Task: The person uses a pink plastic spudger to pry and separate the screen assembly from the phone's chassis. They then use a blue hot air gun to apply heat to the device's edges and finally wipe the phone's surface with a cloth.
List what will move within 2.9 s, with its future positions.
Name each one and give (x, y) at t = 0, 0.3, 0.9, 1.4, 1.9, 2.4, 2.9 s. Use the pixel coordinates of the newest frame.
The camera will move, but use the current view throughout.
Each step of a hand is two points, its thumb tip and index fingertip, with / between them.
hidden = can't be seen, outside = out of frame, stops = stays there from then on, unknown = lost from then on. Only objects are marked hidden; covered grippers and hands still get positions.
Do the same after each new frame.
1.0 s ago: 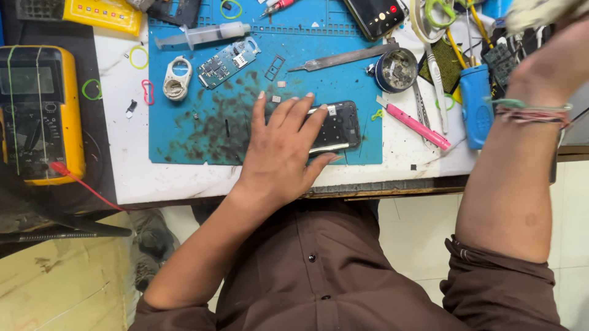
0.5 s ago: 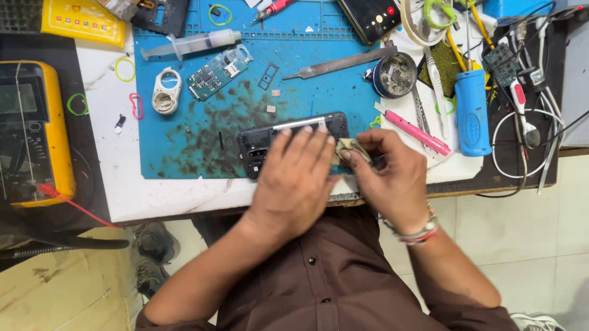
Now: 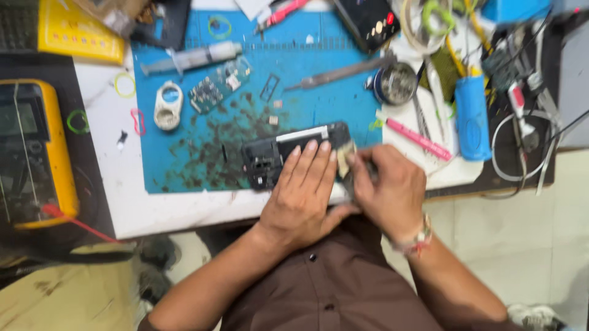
crumpled beige cloth: (349, 162) (342, 152) (336, 135) (346, 153) (341, 128) (335, 130) (241, 146)
left hand: (353, 206)/(332, 153) (349, 206)/(331, 154) (345, 210)/(329, 153) (344, 211)/(330, 154) (342, 210)/(329, 156) (341, 201)/(333, 168) (343, 201)/(334, 174)
right hand: (349, 143)/(357, 147) (345, 139)/(356, 147) (343, 134)/(354, 141) (342, 131)/(354, 139) (341, 127)/(351, 134) (350, 136)/(350, 127) (257, 146)/(255, 143)

